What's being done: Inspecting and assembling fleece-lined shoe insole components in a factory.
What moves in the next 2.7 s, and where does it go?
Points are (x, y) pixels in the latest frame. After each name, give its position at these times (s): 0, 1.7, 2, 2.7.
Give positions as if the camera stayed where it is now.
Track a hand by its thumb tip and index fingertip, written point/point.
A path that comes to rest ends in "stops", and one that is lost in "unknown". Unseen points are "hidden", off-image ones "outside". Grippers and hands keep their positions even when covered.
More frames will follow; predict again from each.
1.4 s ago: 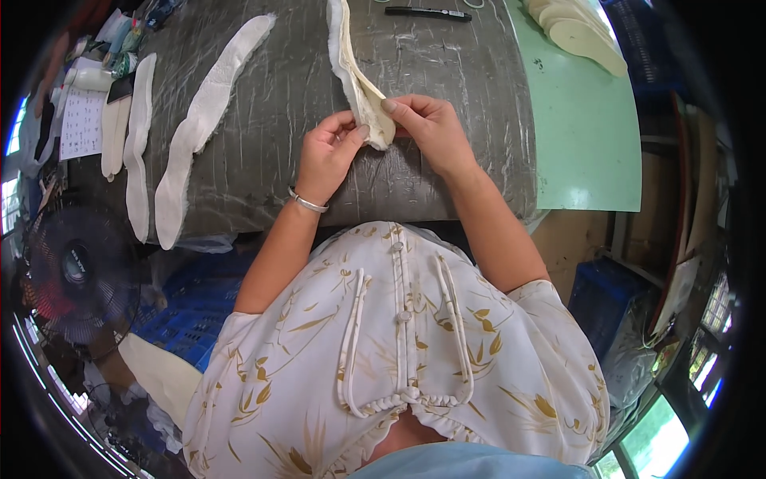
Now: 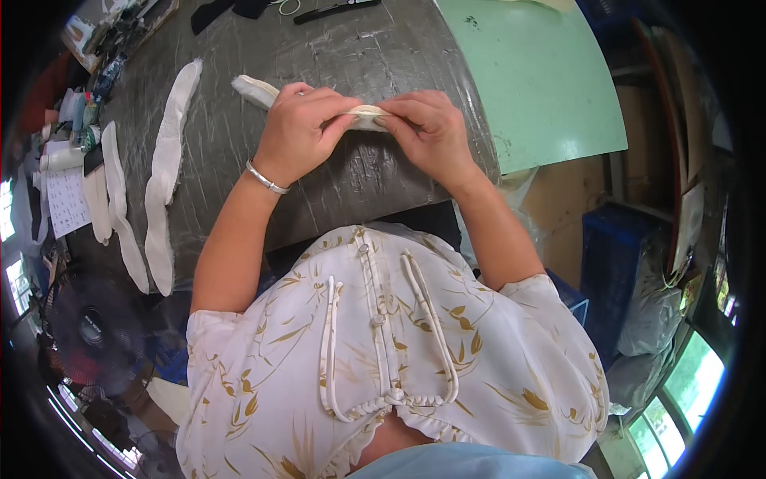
cream fleece-lined insole piece: (314, 105) (296, 152) (282, 146) (267, 136)
left hand: (350, 119)/(357, 107) (363, 128)/(368, 113) (347, 125)/(351, 111) (328, 120)/(329, 104)
right hand: (382, 120)/(382, 107) (384, 116)/(389, 114) (368, 107)/(372, 109) (387, 115)/(380, 98)

